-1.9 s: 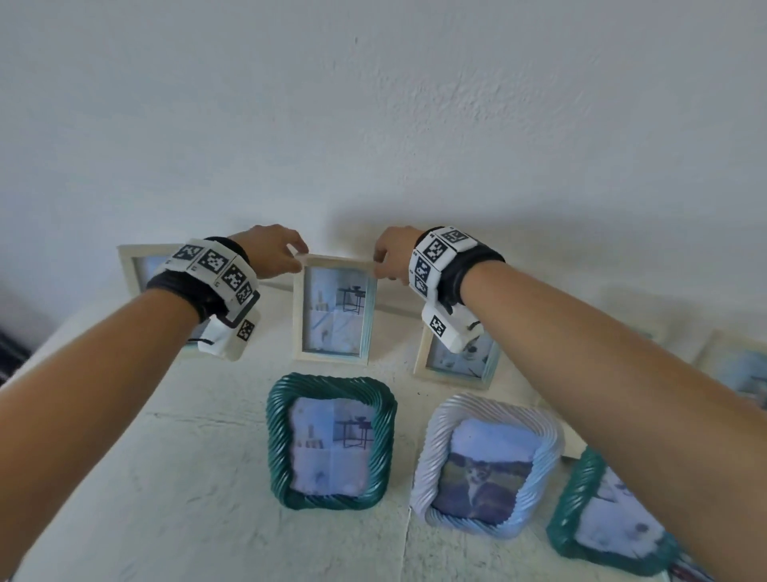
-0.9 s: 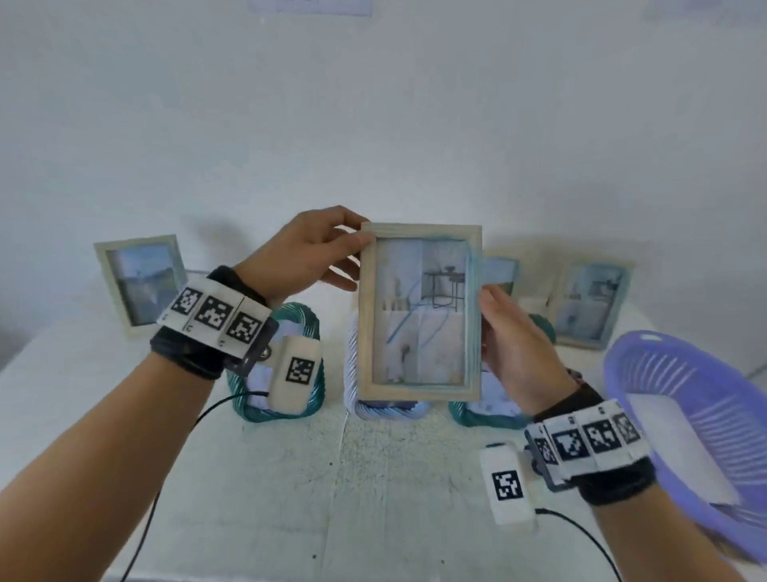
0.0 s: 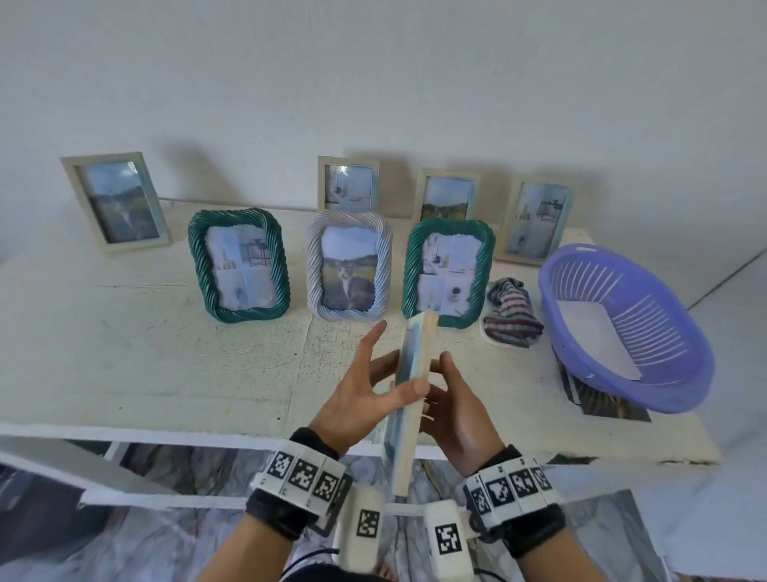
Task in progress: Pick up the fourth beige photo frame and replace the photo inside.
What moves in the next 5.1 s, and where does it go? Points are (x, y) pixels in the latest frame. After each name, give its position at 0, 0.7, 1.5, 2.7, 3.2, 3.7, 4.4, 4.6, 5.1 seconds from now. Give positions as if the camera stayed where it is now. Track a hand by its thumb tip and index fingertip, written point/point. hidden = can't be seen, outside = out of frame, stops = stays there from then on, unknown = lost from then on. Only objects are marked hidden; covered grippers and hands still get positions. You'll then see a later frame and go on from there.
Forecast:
beige photo frame: (410, 402) (395, 396) stops
brown backing board with stand: hidden (395, 395) (393, 395) (394, 396) (389, 394) (389, 393) (468, 397) (469, 400) (487, 406)
left hand: (427, 384)/(388, 321) (365, 387)/(356, 367) (366, 379)/(354, 373) (360, 393)/(355, 372) stops
right hand: (442, 352)/(411, 369) (426, 391)/(422, 382) (428, 400)/(427, 382) (406, 345)/(406, 331) (382, 457)/(397, 450) (392, 424)/(398, 395) (473, 414)/(475, 392) (466, 417)/(472, 396) (365, 439)/(383, 355)

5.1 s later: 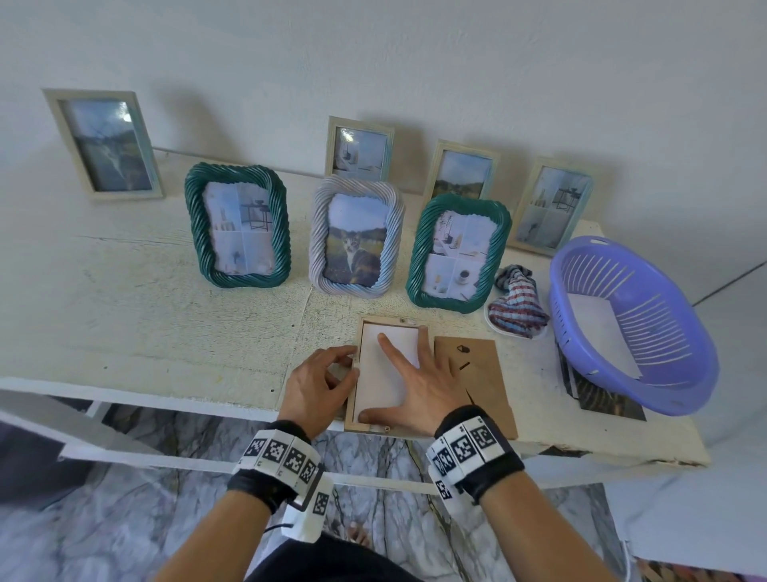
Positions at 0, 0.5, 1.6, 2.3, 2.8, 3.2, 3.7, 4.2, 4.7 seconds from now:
furniture collage photo: (388, 372) (387, 362) (426, 365) (571, 428) (602, 396) (592, 389) stops
purple plastic basket: (634, 325) (634, 325) (634, 325) (636, 320) (647, 304) (625, 319) (634, 323) (623, 325) (622, 325)
left hand: (354, 370)/(355, 349) (354, 369)/(355, 347) (418, 351)/(429, 351) (577, 360)/(586, 331) (600, 331)/(592, 313) (587, 350)/(583, 330) (592, 361)/(586, 335) (585, 354)/(582, 336) (586, 353)/(582, 334)
right hand: (360, 417)/(384, 333) (364, 396)/(389, 324) (464, 392)/(460, 382) (617, 475)/(606, 465) (640, 418)/(631, 419) (632, 399)/(636, 404) outside (582, 325)/(579, 293) (577, 327)/(576, 290)

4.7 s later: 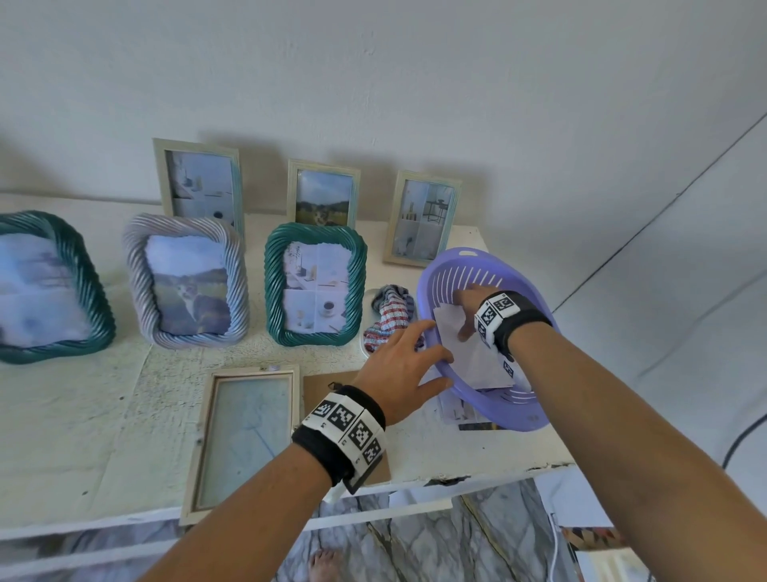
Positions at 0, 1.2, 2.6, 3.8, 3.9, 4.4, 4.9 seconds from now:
brown backing board with stand: (336, 402) (336, 402) (335, 431) (240, 443) stops
cat photo with white back: (473, 348) (329, 354) (243, 440) hidden hidden hidden hidden
left hand: (449, 379)/(447, 357) (288, 353)/(293, 348) (187, 448)/(199, 421) (191, 448)/(194, 426) (190, 448)/(195, 427) (191, 445)/(213, 431) (189, 443)/(204, 426)
right hand: (457, 340)/(456, 300) (378, 316)/(385, 288) (328, 438)/(351, 408) (301, 436)/(286, 424) (299, 438)/(286, 430) (284, 431)/(299, 425) (281, 394)/(276, 362)

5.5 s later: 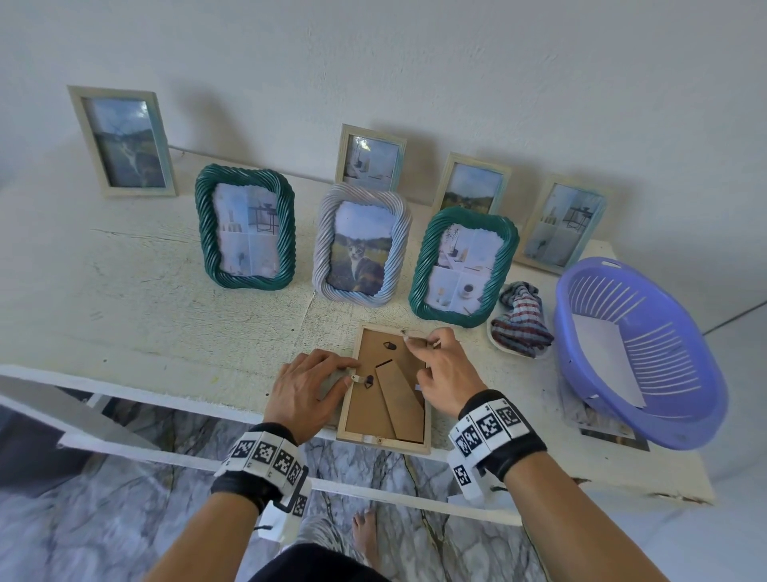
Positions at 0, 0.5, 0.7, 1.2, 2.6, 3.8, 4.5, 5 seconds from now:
beige photo frame: (387, 388) (387, 387) (384, 386) (383, 387) (401, 385) (336, 353) (337, 351) (323, 347)
cat photo with white back: hidden hidden hidden hidden (402, 385) (328, 352) (334, 350) (321, 344)
striped cloth: (521, 320) (521, 320) (521, 320) (521, 320) (521, 320) (346, 343) (365, 332) (313, 347)
left hand: (347, 376)/(355, 368) (348, 378)/(356, 366) (349, 378)/(356, 367) (350, 378)/(353, 355) (362, 348)/(367, 324) (317, 305)/(320, 271) (317, 302)/(319, 266) (300, 303)/(302, 267)
right hand: (422, 368)/(407, 338) (391, 387)/(405, 334) (363, 439)/(405, 350) (374, 419)/(413, 352) (480, 362)/(476, 349) (352, 357)/(343, 313) (374, 359)/(358, 307) (342, 374)/(309, 345)

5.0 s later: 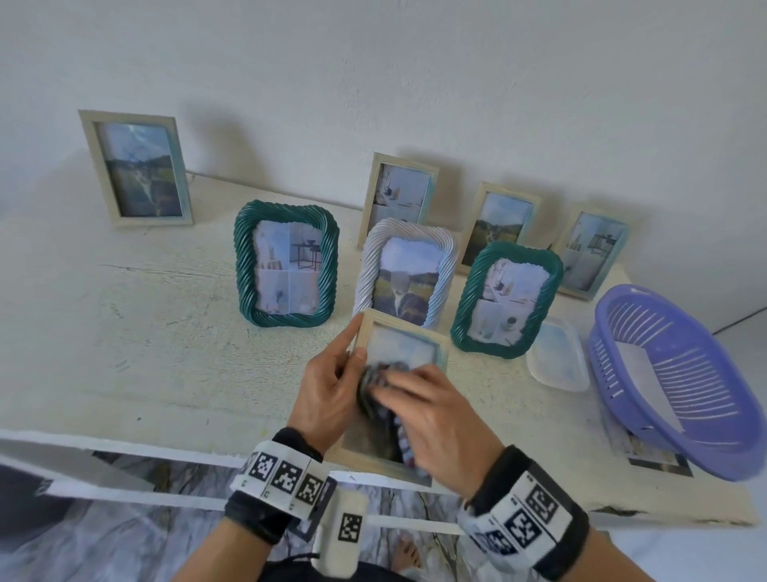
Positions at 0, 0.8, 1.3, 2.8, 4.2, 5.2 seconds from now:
beige photo frame: (388, 396) (397, 384) (391, 389) (404, 387) (441, 371) (479, 352)
cat photo with white back: (388, 394) (398, 374) (391, 386) (401, 388) (442, 371) (480, 351)
striped cloth: (383, 398) (383, 415) (409, 425) (419, 376) (519, 377) (565, 343)
left hand: (360, 350)/(360, 311) (362, 343)/(360, 307) (355, 341)/(353, 307) (379, 337)/(379, 299) (415, 329)/(404, 292) (448, 314)/(441, 288)
right hand: (412, 425)/(378, 396) (400, 442)/(372, 430) (436, 452)/(401, 446) (437, 390)/(403, 364) (540, 383)/(494, 364) (559, 346)/(543, 339)

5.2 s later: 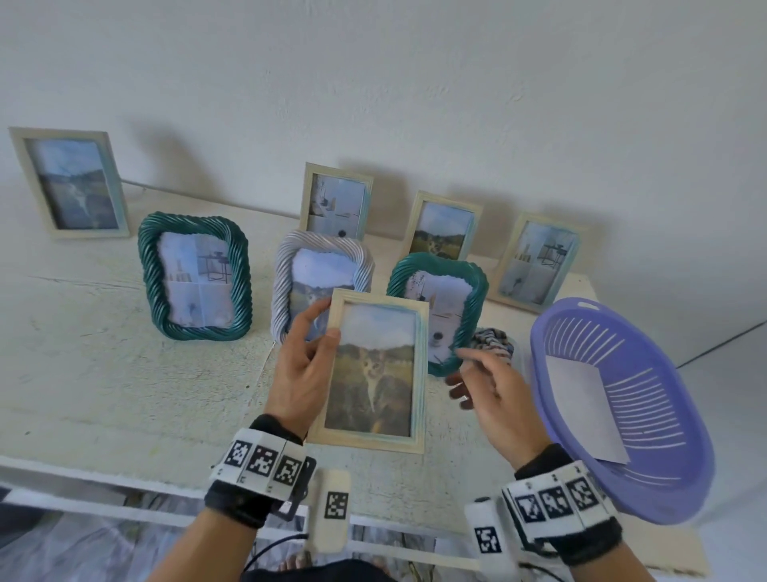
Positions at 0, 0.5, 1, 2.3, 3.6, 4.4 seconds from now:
beige photo frame: (372, 371) (427, 376) (443, 377) (109, 42) (157, 161) (157, 161)
cat photo with white back: (373, 370) (415, 371) hidden (144, 66) (136, 149) (136, 149)
beige photo frame with scribbled cat picture: (71, 182) (71, 182) (71, 182) (71, 182) (71, 182) (56, 96)
left hand: (335, 330)/(335, 302) (442, 364)/(424, 337) (451, 359)/(457, 366) outside/(175, 53) (28, 101)/(35, 95) outside
right hand: (470, 365)/(456, 357) (446, 383)/(433, 348) (470, 394)/(468, 380) (227, 37)/(215, 1) (130, 102)/(142, 107) (111, 58)/(130, 80)

